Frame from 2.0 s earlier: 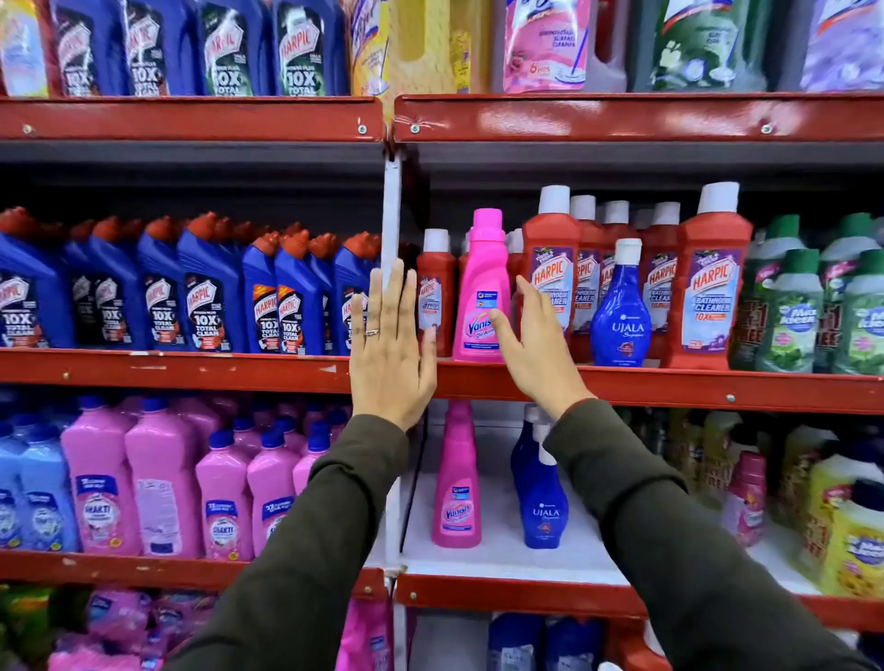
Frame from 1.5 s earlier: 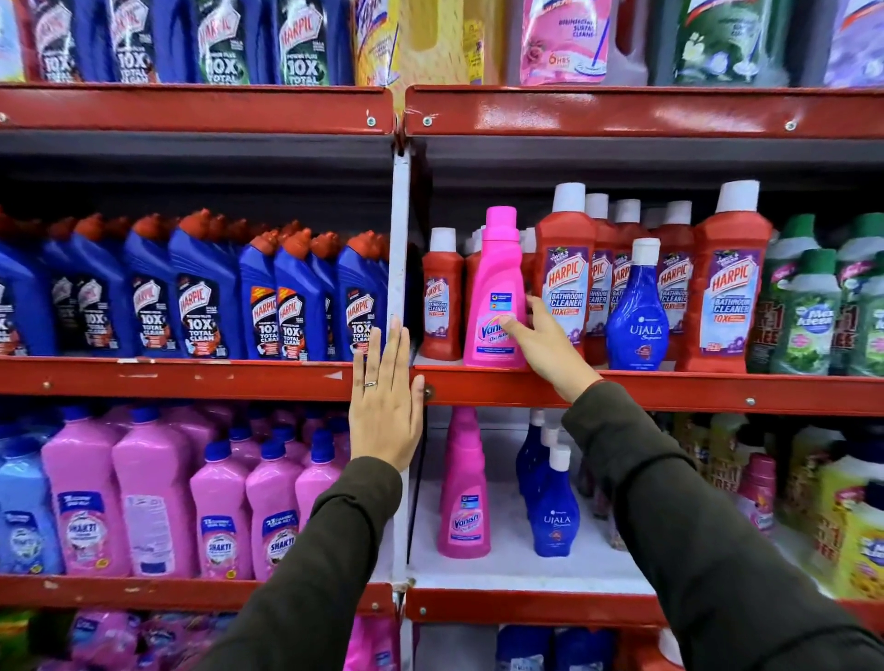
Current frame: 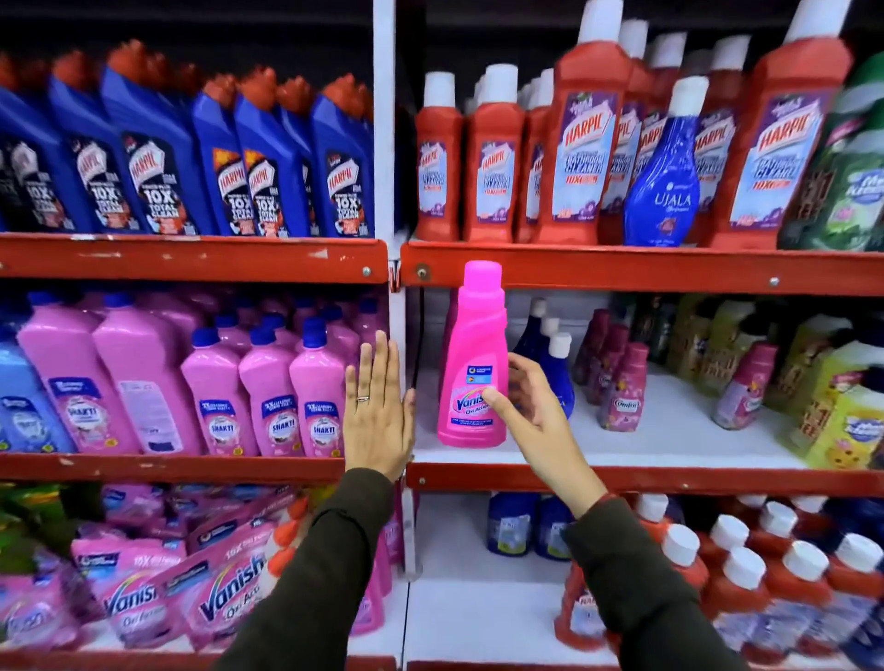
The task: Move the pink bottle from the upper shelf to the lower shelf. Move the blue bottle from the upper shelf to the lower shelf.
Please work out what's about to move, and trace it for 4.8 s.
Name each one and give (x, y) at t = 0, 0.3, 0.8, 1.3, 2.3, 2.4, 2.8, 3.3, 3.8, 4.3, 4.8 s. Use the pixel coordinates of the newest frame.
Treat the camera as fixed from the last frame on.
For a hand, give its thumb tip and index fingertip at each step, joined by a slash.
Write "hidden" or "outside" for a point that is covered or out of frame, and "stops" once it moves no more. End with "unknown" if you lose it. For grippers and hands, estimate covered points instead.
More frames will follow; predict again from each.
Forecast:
pink Vanish bottle: (477, 360) (472, 388) (462, 399) (463, 398) (479, 402) stops
blue Ujala bottle: (666, 172) (666, 172) (666, 172) (666, 172) (666, 172) (666, 172) (666, 172) (664, 177) (680, 150) (629, 310) (577, 406)
left hand: (403, 387)/(382, 341) (411, 434)/(388, 390) (410, 448)/(386, 405) (407, 443)/(385, 404) (450, 406)/(426, 361) (469, 370)/(446, 322) (522, 245)/(496, 193) (522, 246)/(499, 193) (522, 247)/(501, 194) (501, 333)/(478, 283) (485, 435)/(458, 396)
right hand: (489, 391)/(495, 358) (482, 414)/(491, 387) (470, 422)/(479, 399) (470, 422)/(479, 394) (532, 379)/(555, 339) (554, 355)/(583, 313) (676, 223)/(711, 186) (677, 197)/(682, 174) (701, 161)/(704, 137) (643, 326)/(643, 293) (584, 419)/(586, 394)

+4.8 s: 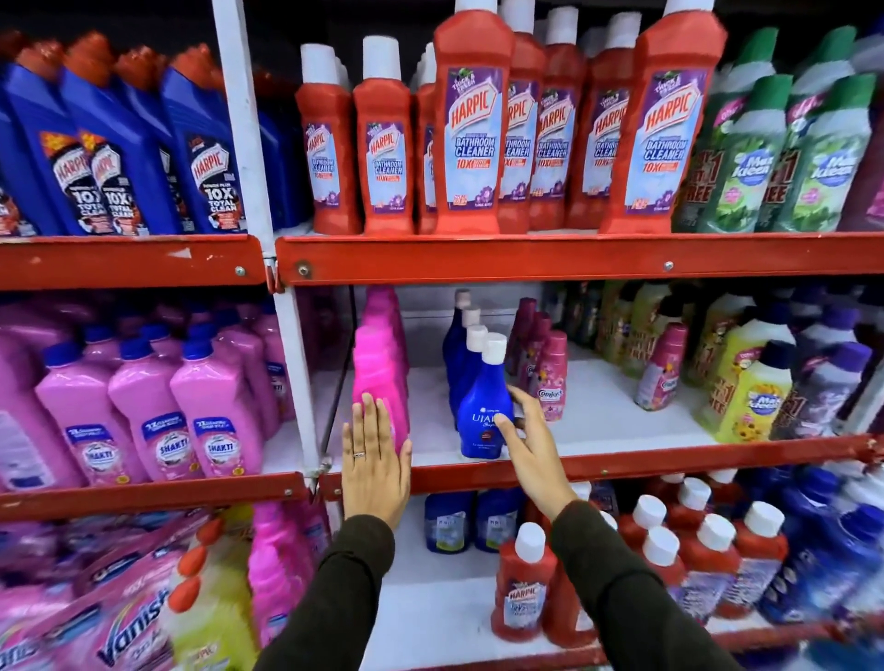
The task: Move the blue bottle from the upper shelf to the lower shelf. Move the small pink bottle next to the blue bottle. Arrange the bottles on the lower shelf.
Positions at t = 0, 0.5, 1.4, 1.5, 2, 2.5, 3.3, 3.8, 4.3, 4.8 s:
small pink Comfort bottle: (662, 368) (662, 368) (662, 368) (662, 368) (664, 369) (598, 388) (566, 404) stops
left hand: (399, 438)/(366, 399) (399, 444)/(367, 403) (498, 432)/(475, 390) (497, 433)/(477, 390) (498, 432)/(482, 390) (500, 431)/(483, 390) (499, 433)/(481, 390) (583, 432)/(549, 398) (576, 420)/(547, 396) (500, 427)/(471, 391)
right hand: (498, 414)/(499, 388) (497, 418)/(497, 392) (656, 377)/(682, 354) (663, 371)/(697, 352) (658, 373)/(678, 356) (589, 385)/(615, 368) (553, 402)/(583, 385) (600, 405)/(572, 412) (591, 407)/(565, 409) (550, 409)/(536, 394)

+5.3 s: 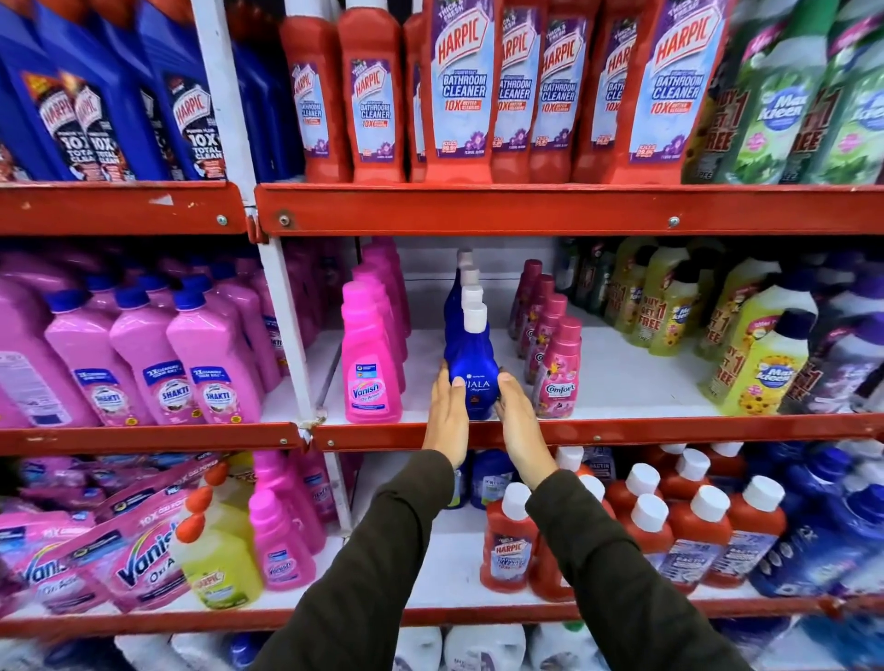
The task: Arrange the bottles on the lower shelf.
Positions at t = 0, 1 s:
left hand: (458, 378)/(446, 359) (343, 377)/(353, 374)
right hand: (497, 379)/(487, 368) (391, 388)/(390, 377)

